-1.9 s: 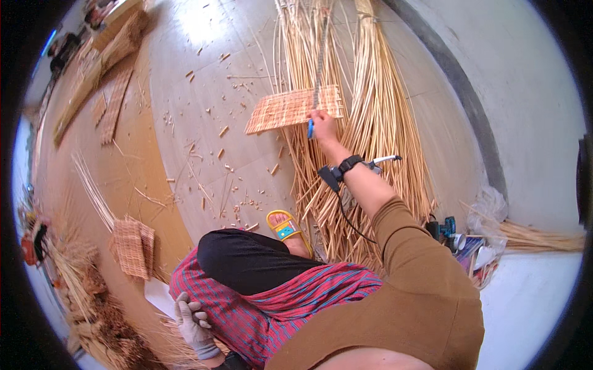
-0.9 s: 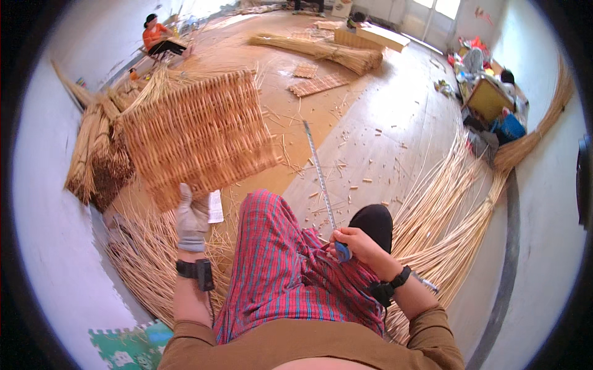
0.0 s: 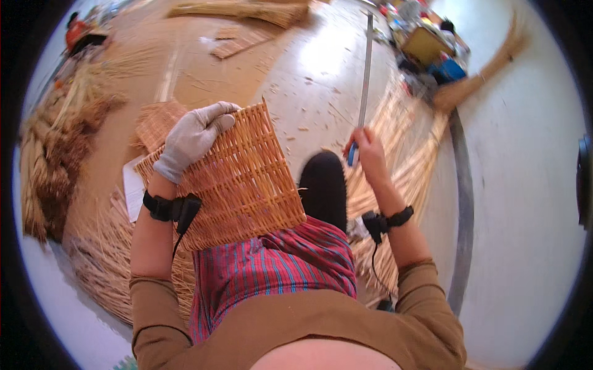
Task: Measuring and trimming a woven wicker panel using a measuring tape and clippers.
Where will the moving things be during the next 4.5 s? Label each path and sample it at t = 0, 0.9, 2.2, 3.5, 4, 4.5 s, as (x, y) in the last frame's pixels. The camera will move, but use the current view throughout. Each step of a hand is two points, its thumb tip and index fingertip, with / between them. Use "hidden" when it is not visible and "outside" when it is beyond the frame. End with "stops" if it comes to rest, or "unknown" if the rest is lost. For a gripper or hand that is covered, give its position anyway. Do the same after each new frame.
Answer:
woven wicker panel: (227, 180) (259, 189) (272, 181) (226, 191) (222, 188) (228, 184)
blue tape measure: (353, 154) (359, 192) (367, 179) (283, 196) (286, 196) (286, 192)
left hand: (230, 122)/(236, 113) (273, 187)/(266, 153) (236, 166)/(251, 147) (178, 250)/(172, 245) (213, 238)/(196, 223) (221, 237)/(198, 229)
right hand: (357, 129)/(350, 140) (361, 168)/(357, 173) (373, 143)/(370, 146) (273, 208)/(275, 177) (276, 203)/(276, 179) (276, 198)/(274, 176)

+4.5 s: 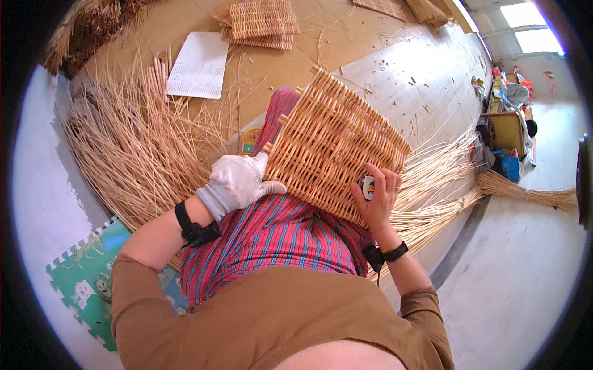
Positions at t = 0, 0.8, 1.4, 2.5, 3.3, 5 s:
woven wicker panel: (335, 148) (361, 166) (334, 161) (322, 153) stops
blue tape measure: (368, 187) (403, 200) (416, 183) (402, 207) (421, 235) (475, 238)
thin wicker strand: hidden hidden hidden hidden (403, 178) (482, 222)
left hand: (284, 190)/(256, 160) (342, 152)/(330, 158) (308, 110)/(297, 76) (277, 116)/(269, 82) (288, 152)/(275, 101) (436, 202)/(486, 187)
right hand: (353, 184)/(369, 166) (391, 192)/(395, 188) (408, 172)/(410, 176) (400, 194)/(393, 193) (437, 226)/(433, 227) (479, 225)/(484, 225)

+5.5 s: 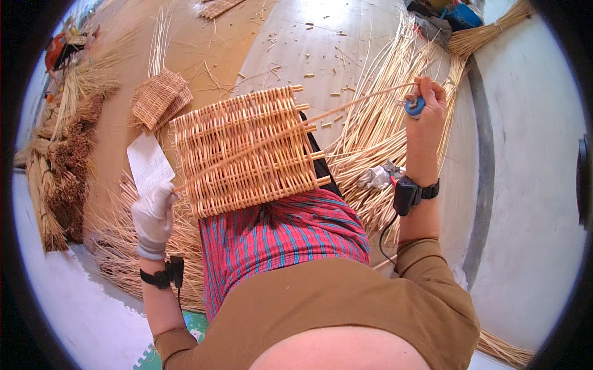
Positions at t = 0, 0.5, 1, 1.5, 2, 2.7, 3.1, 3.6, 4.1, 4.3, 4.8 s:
blue tape measure: (414, 105) (380, 102) hidden hidden hidden (325, 124) (330, 96) (328, 104) (341, 113) (343, 135) (333, 130)
left hand: (173, 199)/(174, 190) (154, 225)/(153, 221) (185, 272)/(185, 279) (206, 196)/(180, 168) (206, 195)/(181, 168) (201, 151)/(203, 154) (176, 128)/(176, 139) (176, 128)/(178, 134) (164, 139)/(168, 141) (172, 167)/(174, 164) (174, 168)/(173, 162)
right hand: (421, 78)/(423, 82) (373, 75)/(375, 70) (294, 165)/(312, 143) (290, 179)/(312, 149) (295, 179)/(314, 156) (297, 137)/(307, 124) (310, 98)/(324, 101) (308, 104)/(322, 106) (313, 113)/(327, 116) (319, 135)/(333, 136) (310, 132)/(327, 133)

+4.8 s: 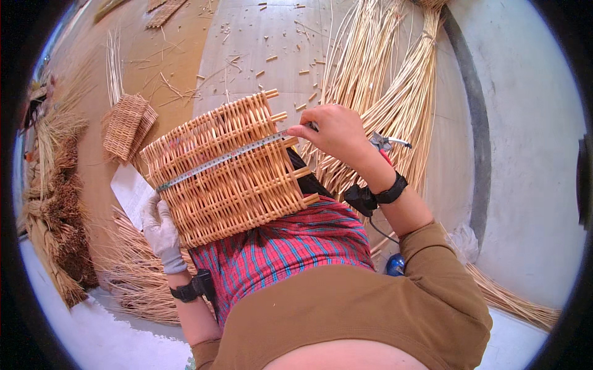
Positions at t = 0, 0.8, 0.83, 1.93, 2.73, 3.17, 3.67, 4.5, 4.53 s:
blue tape measure: (312, 127) (340, 181) (341, 180) (329, 182) (343, 162) (347, 154) (322, 199) (330, 224) (328, 223)
left hand: (161, 203)/(158, 195) (164, 250)/(164, 238) (165, 252)/(166, 241) (175, 233)/(175, 232) (226, 218)/(236, 204) (263, 226)/(274, 215) (300, 181)/(296, 180) (229, 104)/(235, 90) (228, 103)/(233, 90)
right hand: (288, 135)/(306, 129) (314, 187)/(332, 181) (316, 188)/(333, 183) (311, 187)/(322, 181) (337, 144)/(342, 143) (335, 133)/(336, 129) (307, 216)/(302, 171) (309, 198)/(308, 216) (308, 198)/(307, 216)

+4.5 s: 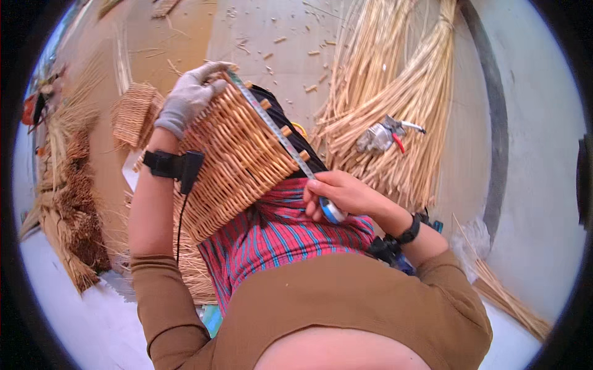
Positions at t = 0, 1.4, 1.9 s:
woven wicker panel: (230, 154) (243, 185) (234, 188)
left hand: (225, 83)/(231, 69) (271, 145)/(256, 102) (267, 141)/(252, 101)
right hand: (310, 182)/(309, 201) (288, 142)/(279, 110) (283, 133)/(281, 102)

